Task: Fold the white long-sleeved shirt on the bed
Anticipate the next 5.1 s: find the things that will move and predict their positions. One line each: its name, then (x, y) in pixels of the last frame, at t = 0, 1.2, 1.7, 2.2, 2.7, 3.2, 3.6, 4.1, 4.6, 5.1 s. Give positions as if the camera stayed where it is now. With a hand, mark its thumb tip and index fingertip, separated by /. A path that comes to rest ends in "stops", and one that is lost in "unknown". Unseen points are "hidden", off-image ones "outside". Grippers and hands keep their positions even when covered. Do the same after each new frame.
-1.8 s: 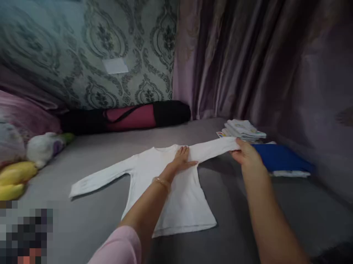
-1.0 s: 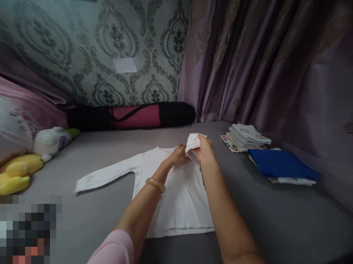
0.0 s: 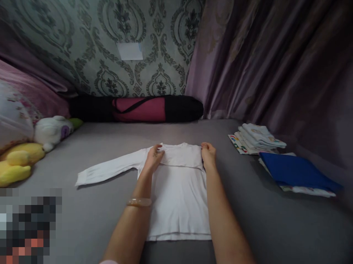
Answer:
white long-sleeved shirt: (178, 189) (174, 189) (174, 189) (175, 189) (175, 189) (175, 189) (175, 189) (175, 189) (170, 191) (168, 187)
left hand: (164, 151)/(162, 146) (159, 153)/(159, 149) (158, 153)/(159, 150) (178, 161)/(181, 148) (176, 157)/(170, 149) (170, 155)/(158, 149) (160, 152)/(152, 147) (155, 154)/(156, 149) (99, 168)/(90, 170) (88, 171)/(80, 175)
right hand: (204, 145)/(201, 143) (180, 157)/(190, 150) (188, 155)/(194, 149) (180, 155)/(180, 143) (181, 154)/(189, 148) (188, 154)/(197, 148) (196, 153)/(205, 150) (197, 153)/(204, 149) (191, 148)/(190, 142) (144, 155)/(146, 149)

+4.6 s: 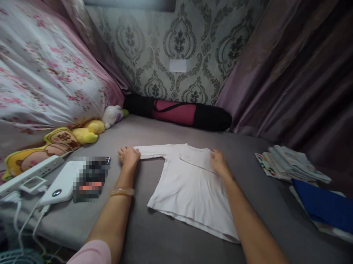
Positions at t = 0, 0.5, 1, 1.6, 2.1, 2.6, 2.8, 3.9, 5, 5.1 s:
white long-sleeved shirt: (190, 185) (189, 181) (190, 180) (189, 177) (194, 186) (197, 188) (194, 187) stops
left hand: (137, 150)/(130, 150) (129, 149)/(123, 151) (130, 138)/(126, 136) (149, 123)/(145, 123) (187, 129)/(185, 130) (177, 146)/(183, 141) (172, 150)/(178, 144) (180, 148)/(184, 143) (184, 154)/(180, 147) (184, 154)/(180, 147)
right hand: (213, 154)/(213, 150) (170, 150)/(172, 145) (165, 151)/(171, 145) (163, 152)/(171, 145) (198, 147)/(189, 148) (205, 155)/(204, 154) (206, 156)/(205, 153) (197, 155)/(194, 149) (201, 162)/(205, 155) (204, 163)/(208, 156)

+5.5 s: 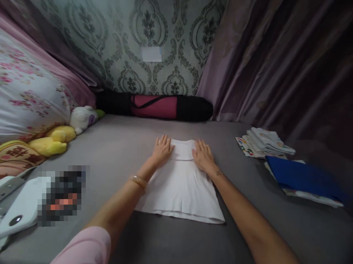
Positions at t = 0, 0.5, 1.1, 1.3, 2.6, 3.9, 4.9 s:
white long-sleeved shirt: (181, 180) (181, 180) (181, 180) (181, 180) (181, 180) (181, 171) (184, 151)
left hand: (174, 146)/(171, 138) (179, 150)/(176, 143) (171, 146)/(165, 141) (168, 151)/(161, 141) (157, 220)/(167, 195) (141, 178)/(147, 176) (157, 136)/(158, 131)
right hand: (193, 150)/(196, 142) (183, 152)/(184, 145) (196, 149)/(199, 142) (200, 155)/(204, 145) (204, 229)/(192, 208) (222, 194)/(216, 189) (214, 144)/(213, 142)

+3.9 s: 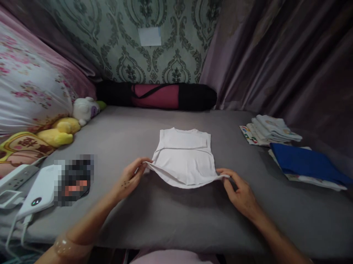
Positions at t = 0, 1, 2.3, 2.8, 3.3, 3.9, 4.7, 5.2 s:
white long-sleeved shirt: (185, 158) (187, 140) stops
left hand: (146, 165)/(152, 163) (159, 125)/(160, 121) (164, 129)/(162, 131) (177, 137)/(180, 134) (179, 138)/(175, 131) (176, 138)/(169, 131) (158, 138)/(157, 133) (159, 139)/(158, 133)
right hand: (225, 179)/(219, 175) (218, 132)/(217, 130) (210, 134)/(211, 137) (193, 135)/(190, 131) (182, 140)/(183, 133) (195, 139)/(200, 133) (208, 140)/(213, 134) (200, 139)/(203, 133)

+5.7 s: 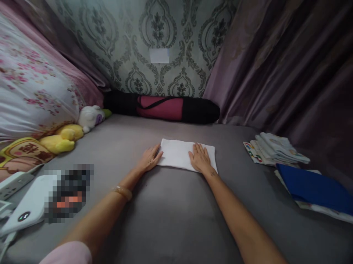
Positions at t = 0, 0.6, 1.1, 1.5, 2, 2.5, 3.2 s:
left hand: (162, 152)/(161, 145) (161, 152)/(161, 146) (161, 151)/(161, 146) (158, 149)/(159, 145) (156, 147)/(158, 144) (163, 153)/(164, 148) (163, 154)/(164, 149)
right hand: (190, 151)/(194, 144) (180, 150)/(184, 143) (176, 149)/(180, 142) (170, 151)/(174, 144) (157, 150)/(163, 142) (169, 151)/(172, 144) (203, 157)/(202, 150)

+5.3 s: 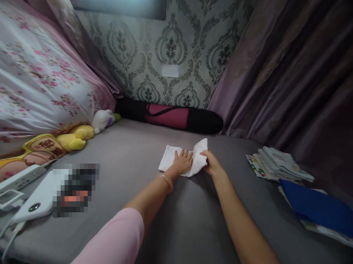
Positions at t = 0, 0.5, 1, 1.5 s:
white long-sleeved shirt: (186, 159) (178, 158) (174, 158) (174, 160)
left hand: (193, 161)/(193, 154) (169, 162)/(170, 160) (157, 153)/(161, 162) (165, 162)/(163, 162)
right hand: (200, 154)/(197, 148) (170, 154)/(172, 149) (167, 152)/(166, 154) (176, 151)/(179, 146)

